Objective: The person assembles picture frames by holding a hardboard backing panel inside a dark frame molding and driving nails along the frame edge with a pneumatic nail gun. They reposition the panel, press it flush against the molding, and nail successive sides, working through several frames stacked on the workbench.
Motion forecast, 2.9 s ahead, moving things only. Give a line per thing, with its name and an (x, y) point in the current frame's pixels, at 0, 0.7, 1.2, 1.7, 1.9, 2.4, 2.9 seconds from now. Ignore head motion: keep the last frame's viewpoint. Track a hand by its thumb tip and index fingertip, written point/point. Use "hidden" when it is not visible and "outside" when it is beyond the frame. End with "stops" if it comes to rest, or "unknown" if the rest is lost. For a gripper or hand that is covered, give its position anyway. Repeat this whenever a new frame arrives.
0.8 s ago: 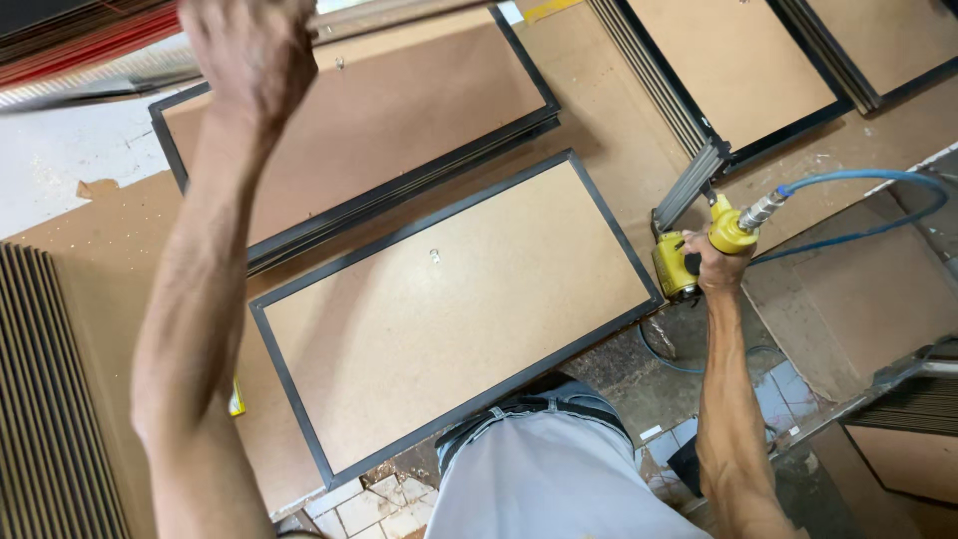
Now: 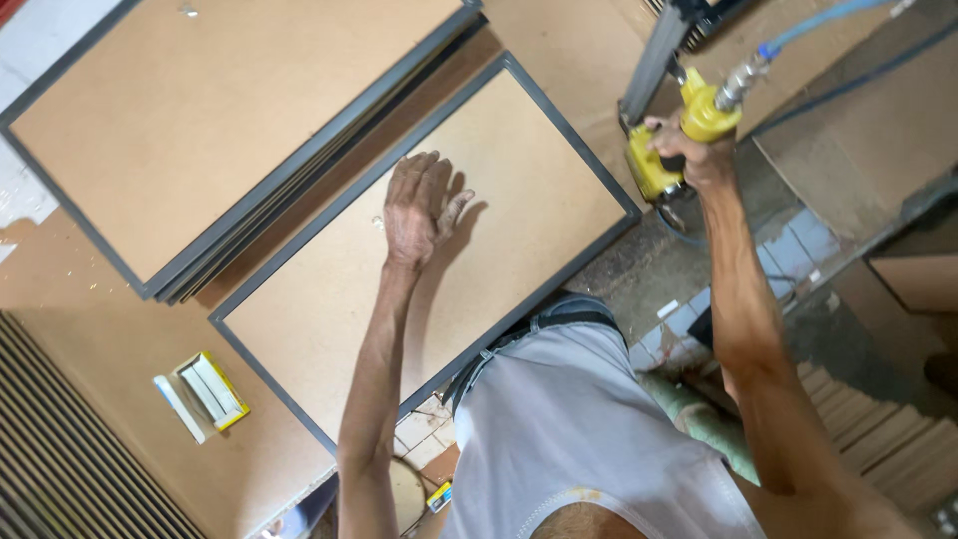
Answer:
yellow pneumatic nail gun with blue hose: (674, 127) (549, 206) (539, 194) (489, 156) (493, 154) (487, 210) (481, 268)
left hand: (471, 191)/(441, 158) (529, 274)/(509, 217) (515, 270)/(490, 234) (482, 226)/(459, 194) (488, 238)/(462, 182) (353, 232)/(373, 202) (340, 293)/(378, 300)
right hand: (665, 135)/(672, 126) (528, 213)/(537, 198) (516, 213)/(536, 184) (463, 178)/(487, 148) (459, 173)/(486, 144) (477, 273)/(473, 231) (475, 324)/(465, 316)

